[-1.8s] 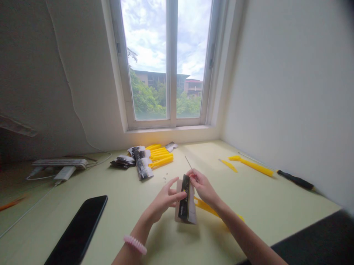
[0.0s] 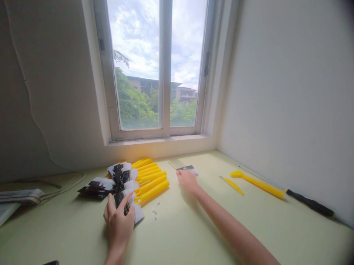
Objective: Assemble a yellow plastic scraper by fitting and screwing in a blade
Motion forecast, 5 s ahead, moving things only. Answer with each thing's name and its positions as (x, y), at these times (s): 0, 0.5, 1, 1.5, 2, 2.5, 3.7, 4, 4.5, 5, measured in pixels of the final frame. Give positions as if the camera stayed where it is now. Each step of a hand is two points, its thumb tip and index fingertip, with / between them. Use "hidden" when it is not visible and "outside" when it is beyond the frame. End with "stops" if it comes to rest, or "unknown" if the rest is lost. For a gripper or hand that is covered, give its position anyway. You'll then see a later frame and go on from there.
small clear-handled screwdriver: (175, 169) (249, 172) (245, 171) (178, 234) (194, 205) (199, 214) stops
bare yellow plastic scraper handle: (258, 184) (256, 182) (243, 173) (180, 252) outside (158, 260) outside outside outside outside
metal scraper blade: hidden hidden hidden hidden hidden hidden (182, 199) (179, 214) (173, 219) (174, 226)
left hand: (130, 204)/(131, 193) (139, 209)/(144, 202) (142, 213)/(147, 208) (166, 216)/(175, 217) (152, 220)/(160, 229) (155, 218)/(162, 229) (166, 227)/(168, 231) (164, 234)/(166, 239) (164, 233)/(145, 214) (168, 240)/(165, 233)
right hand: (179, 171)/(179, 176) (249, 176)/(246, 174) (238, 174)/(237, 176) (177, 236)/(175, 248) (202, 200)/(200, 192) unknown

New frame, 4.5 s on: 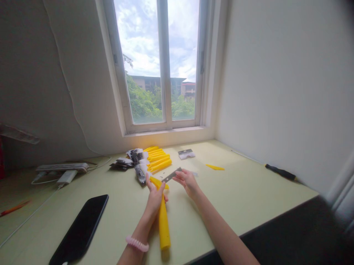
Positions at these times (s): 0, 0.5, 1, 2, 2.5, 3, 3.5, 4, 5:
bare yellow plastic scraper handle: (163, 212) (160, 213) (160, 213) (162, 218) (161, 217) (160, 216) (159, 216) (162, 220) (167, 219)
metal scraper blade: (172, 175) (172, 178) (172, 179) (177, 173) (166, 182) (165, 181) stops
left hand: (166, 181)/(154, 175) (169, 184)/(167, 184) (170, 187)/(170, 186) (170, 185)/(158, 175) (166, 184)/(161, 179) (163, 182)/(163, 183) (164, 181)/(164, 182) (161, 181)/(161, 185) (154, 181)/(156, 186)
right hand: (175, 172)/(176, 172) (174, 175)/(175, 174) (172, 176)/(170, 177) (177, 171)/(177, 172) (171, 179)/(174, 180) (169, 183)/(171, 189) (168, 185)/(169, 188) (170, 185)/(170, 188) (171, 184)/(174, 185)

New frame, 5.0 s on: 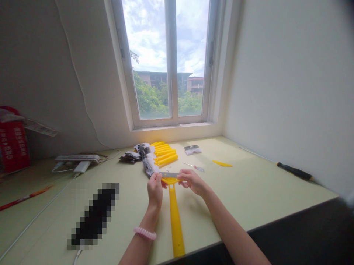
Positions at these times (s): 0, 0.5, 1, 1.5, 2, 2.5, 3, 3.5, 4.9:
flat yellow plastic clamp plate: (222, 163) (222, 163) (222, 163) (222, 163) (222, 163) (222, 163) (216, 162) (212, 161) (166, 176)
left hand: (161, 174)/(164, 178) (160, 174)/(164, 179) (164, 174)/(166, 178) (165, 173)/(165, 177) (170, 174)/(174, 175) (167, 174)/(170, 182) (166, 173)/(170, 181) (166, 173)/(170, 180) (163, 174)/(169, 181)
right hand: (178, 178)/(181, 178) (178, 178)/(183, 178) (179, 177)/(183, 177) (178, 177)/(180, 178) (178, 174)/(181, 176) (175, 179)/(175, 179) (218, 161)/(215, 156) (216, 162)/(214, 163) (171, 174)/(171, 177)

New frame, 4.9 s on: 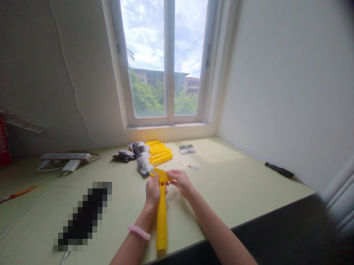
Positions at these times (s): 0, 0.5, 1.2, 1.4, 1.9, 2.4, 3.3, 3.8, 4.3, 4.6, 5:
bare yellow plastic scraper handle: (162, 208) (162, 208) (163, 208) (162, 208) (164, 208) (174, 208) (176, 205) stops
flat yellow plastic clamp plate: (161, 174) (163, 174) (177, 180) (177, 181) (178, 181) (183, 180) (182, 178) (177, 177) (172, 175) stops
metal scraper blade: hidden hidden (160, 173) (161, 173) (162, 173) (166, 176) (167, 175) (168, 176) (164, 175) hidden hidden
left hand: (158, 173)/(164, 180) (158, 173)/(163, 178) (158, 172)/(165, 179) (159, 172)/(165, 179) (155, 172)/(158, 175) (157, 177)/(161, 177) stops
right hand: (166, 172)/(165, 176) (168, 171)/(168, 174) (170, 176)/(171, 179) (170, 176)/(173, 179) (172, 176)/(174, 179) (176, 176)/(177, 178) (177, 171)/(177, 176) unknown

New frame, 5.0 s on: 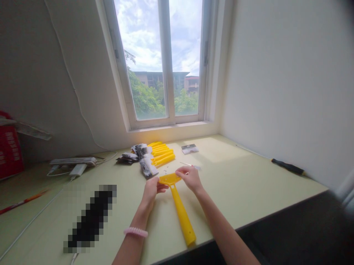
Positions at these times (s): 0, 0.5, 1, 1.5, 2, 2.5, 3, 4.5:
right hand: (177, 172)/(176, 173) (174, 176)/(173, 177) (174, 174)/(174, 176) (176, 174)/(174, 176) (176, 174)/(173, 176) (173, 179)/(172, 178) (173, 179)/(172, 177) (173, 174)/(173, 174)

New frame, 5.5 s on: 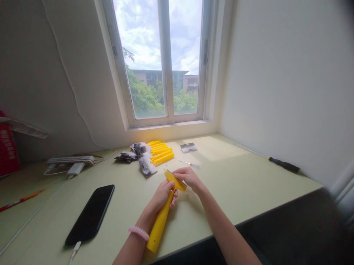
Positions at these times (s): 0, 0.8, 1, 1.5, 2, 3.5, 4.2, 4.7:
left hand: (175, 181)/(177, 183) (173, 180)/(176, 183) (172, 181)/(175, 183) (171, 181)/(176, 186) (174, 181)/(176, 184) (168, 180)/(169, 182) (171, 180)/(173, 185) (171, 182)/(172, 186)
right hand: (174, 176)/(171, 176) (174, 176)/(174, 179) (174, 176)/(175, 180) (174, 179)/(173, 181) (174, 180)/(174, 183) (169, 169)/(168, 170) (165, 178)/(166, 176) (169, 173)/(167, 172)

